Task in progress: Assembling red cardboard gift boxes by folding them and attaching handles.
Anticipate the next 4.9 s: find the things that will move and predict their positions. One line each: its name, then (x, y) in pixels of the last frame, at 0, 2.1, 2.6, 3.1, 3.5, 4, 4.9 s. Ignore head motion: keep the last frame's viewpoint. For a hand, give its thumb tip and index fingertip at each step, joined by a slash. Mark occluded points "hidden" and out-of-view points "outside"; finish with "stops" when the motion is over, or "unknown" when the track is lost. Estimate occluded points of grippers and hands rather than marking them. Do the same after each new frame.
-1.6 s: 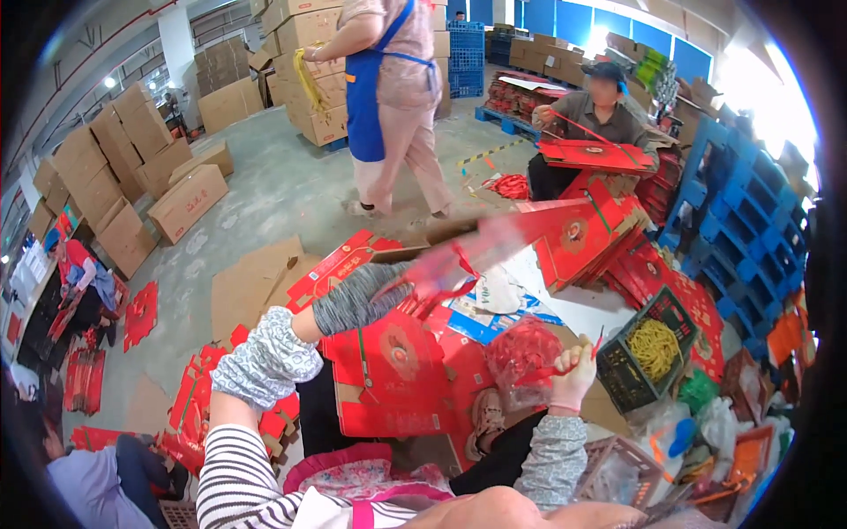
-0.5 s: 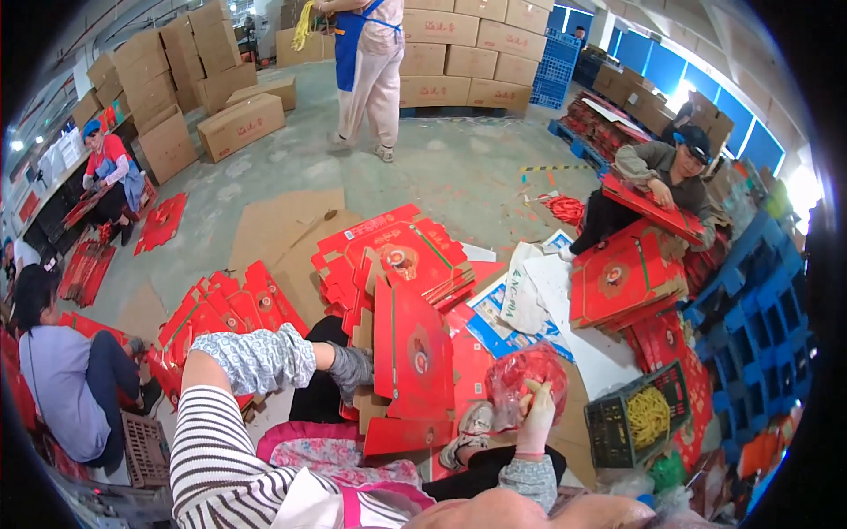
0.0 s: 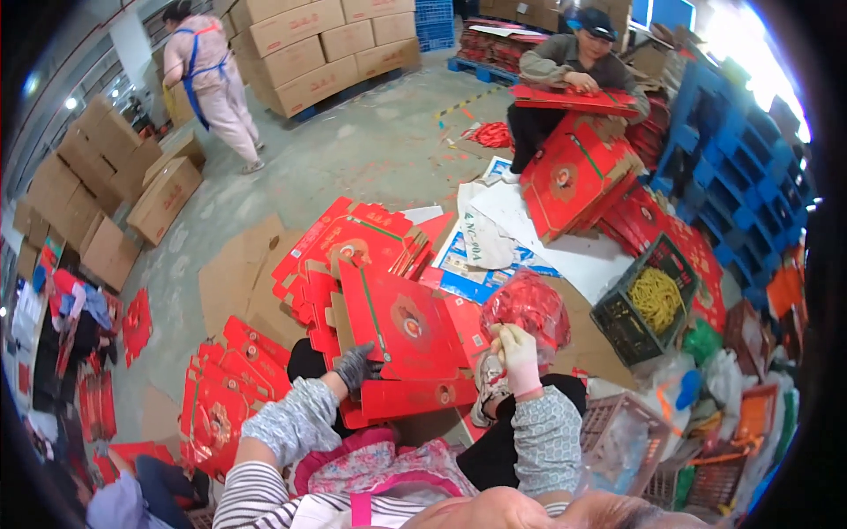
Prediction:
red cardboard gift box: (405, 325) (451, 361) (447, 360) (437, 359) (439, 359) (443, 364) (431, 369)
red ribbon handle: (498, 339) hidden hidden hidden (440, 341) (446, 346) (535, 351)
right hand: (504, 329)/(494, 332) (454, 338)/(452, 343) (447, 343)/(448, 347) (441, 342)/(442, 344) (443, 344)/(447, 342) (450, 349)/(456, 348) (647, 369)/(636, 346)

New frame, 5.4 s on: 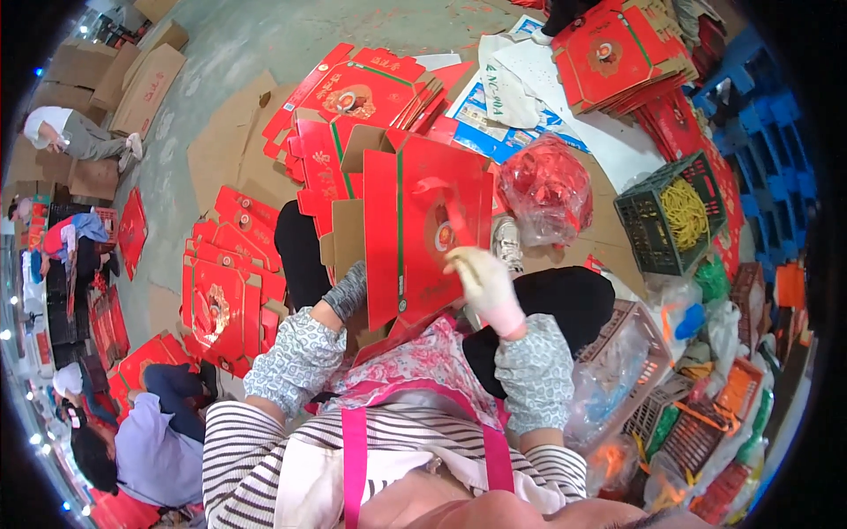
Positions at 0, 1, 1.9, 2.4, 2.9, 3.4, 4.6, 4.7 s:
red cardboard gift box: (426, 235) (448, 219) (441, 214) (446, 222) (459, 203) (347, 171) (347, 104) (347, 104)
red cardboard gift box: (328, 165) (328, 165) (328, 165) (328, 165) (328, 165) hidden (408, 188) (418, 187)
left hand: (400, 293)/(398, 283) (412, 268)/(415, 277) (425, 292)/(426, 278) (420, 286)/(422, 269) (401, 248)/(410, 228) (242, 234)/(251, 225) (364, 205)/(341, 187) (372, 210)/(351, 192)
right hand: (462, 264)/(458, 257) (427, 289)/(427, 284) (429, 277)/(432, 270) (427, 282)/(431, 280) (459, 265)/(453, 265) (511, 238)/(503, 228) (404, 300)/(412, 260) (401, 300)/(411, 258)

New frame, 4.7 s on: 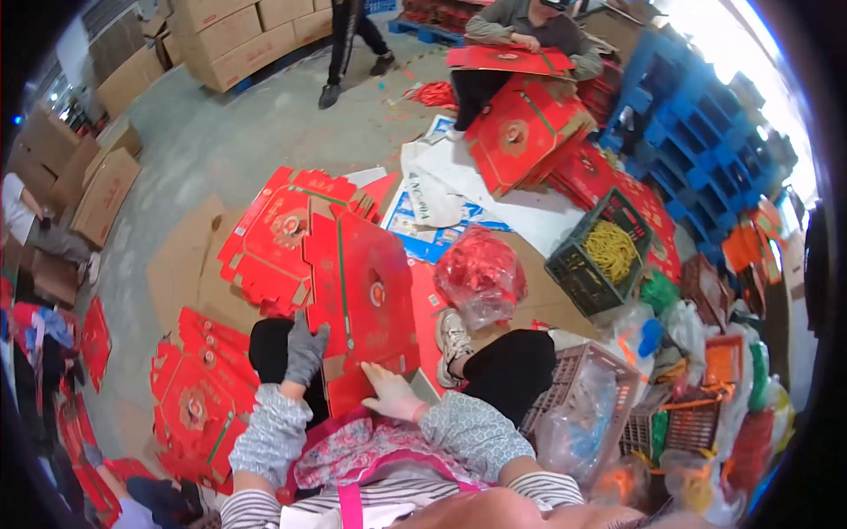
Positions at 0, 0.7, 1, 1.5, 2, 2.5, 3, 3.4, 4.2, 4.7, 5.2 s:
red cardboard gift box: (363, 299) (388, 288) (394, 299) (396, 289) (401, 293) (401, 293) (423, 280) (418, 279) (423, 284) (397, 299) (343, 310)
red ribbon handle: hidden hidden hidden hidden hidden hidden hidden hidden hidden (518, 267) (392, 312)
left hand: (327, 325)/(306, 311) (359, 354)/(340, 341) (379, 371)/(361, 354) (391, 368)/(371, 349) (395, 370)/(374, 348) (389, 373)/(377, 361) (401, 372)/(391, 354) (392, 375)/(380, 356) (389, 370)/(379, 354) (362, 364)/(351, 357) (338, 362)/(310, 336)
right hand: (367, 400)/(368, 362) (369, 402)/(370, 363) (395, 357)/(391, 354) (399, 355)/(401, 352) (402, 356)/(404, 354) (541, 289)/(543, 281) (509, 308)/(521, 299) (497, 319)/(497, 326) (498, 287)/(498, 283) (528, 260)/(523, 262) (399, 305)/(387, 305)

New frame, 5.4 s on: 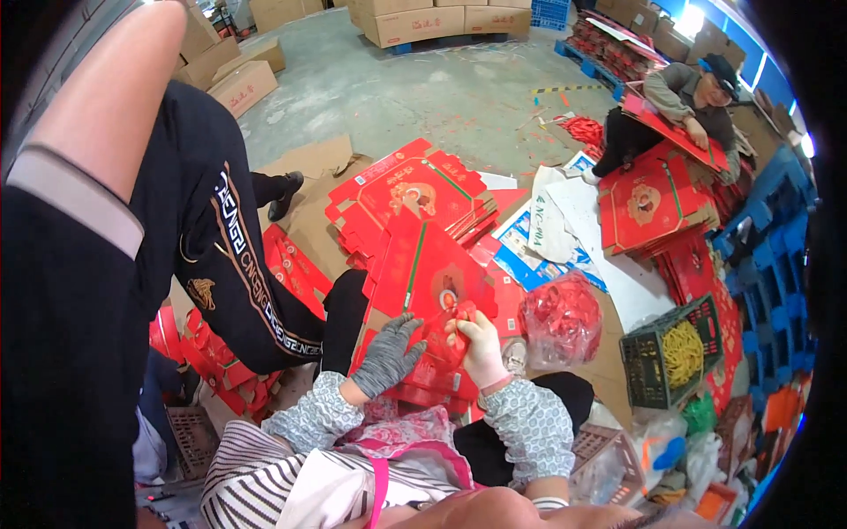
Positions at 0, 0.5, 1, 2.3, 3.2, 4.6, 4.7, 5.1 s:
red cardboard gift box: (434, 296) (437, 289) (449, 299) (441, 302) (448, 301) (480, 347) (479, 345) (485, 337)
red ribbon handle: (459, 328) (459, 314) (506, 308) (500, 372) (560, 301) (547, 280) (548, 280) (506, 324)
left hand: (420, 347)/(417, 320) (454, 368)/(456, 367) (450, 380)/(448, 386) (420, 410)/(416, 409) (402, 299)/(393, 275) (439, 332)/(459, 330) unknown
right hand: (463, 322)/(458, 315) (468, 310)/(461, 303) (524, 293)/(501, 292) (579, 296)/(563, 298) (555, 302)/(547, 293) (540, 268)/(538, 266) (541, 269)/(539, 265) (511, 321)/(509, 315)

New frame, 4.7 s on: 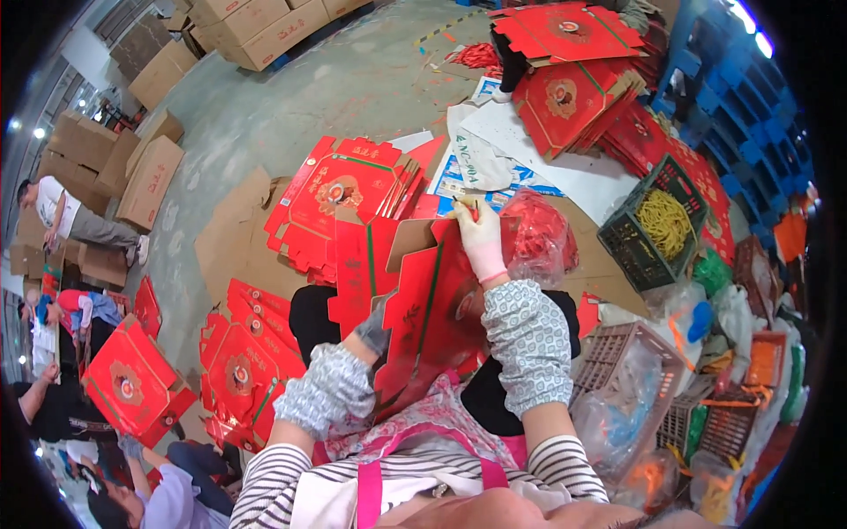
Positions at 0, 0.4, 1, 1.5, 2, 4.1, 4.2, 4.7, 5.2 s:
red cardboard gift box: (437, 304) (437, 294) (435, 292) (435, 292) (439, 291) (422, 302) (418, 301) stops
red ribbon handle: (474, 212) (454, 273) (444, 287) (441, 290) (425, 298) (497, 273) (502, 268) (417, 283) (425, 282)
right hand: (461, 205)/(458, 202) (457, 268)/(453, 263) (443, 285)/(443, 279) (445, 286)/(441, 282) (438, 291)/(439, 286) (618, 275)/(612, 267) (642, 273)/(635, 251) (440, 316)/(442, 316) (422, 342)/(421, 341)

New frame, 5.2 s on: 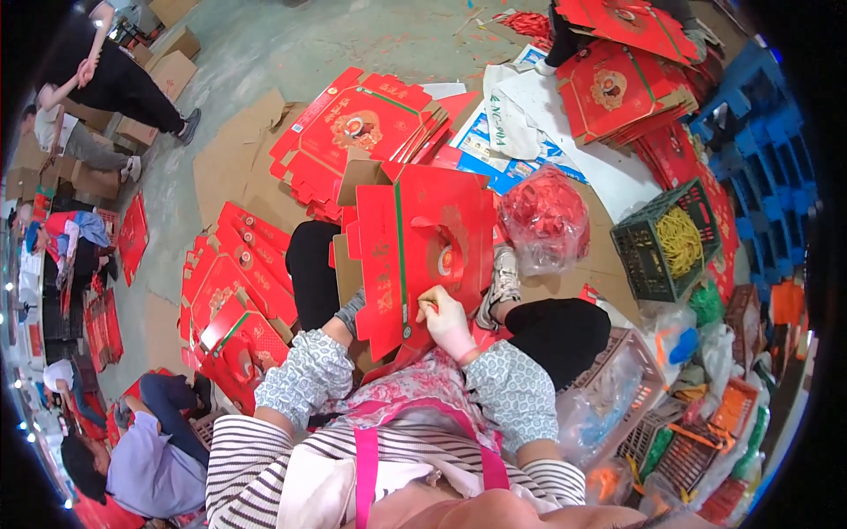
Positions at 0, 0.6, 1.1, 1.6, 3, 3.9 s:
left hand: (385, 280)/(398, 288) (388, 283)/(402, 295) (392, 291)/(400, 296) (401, 302)/(405, 304) (377, 293)/(397, 295) (395, 304)/(405, 305)

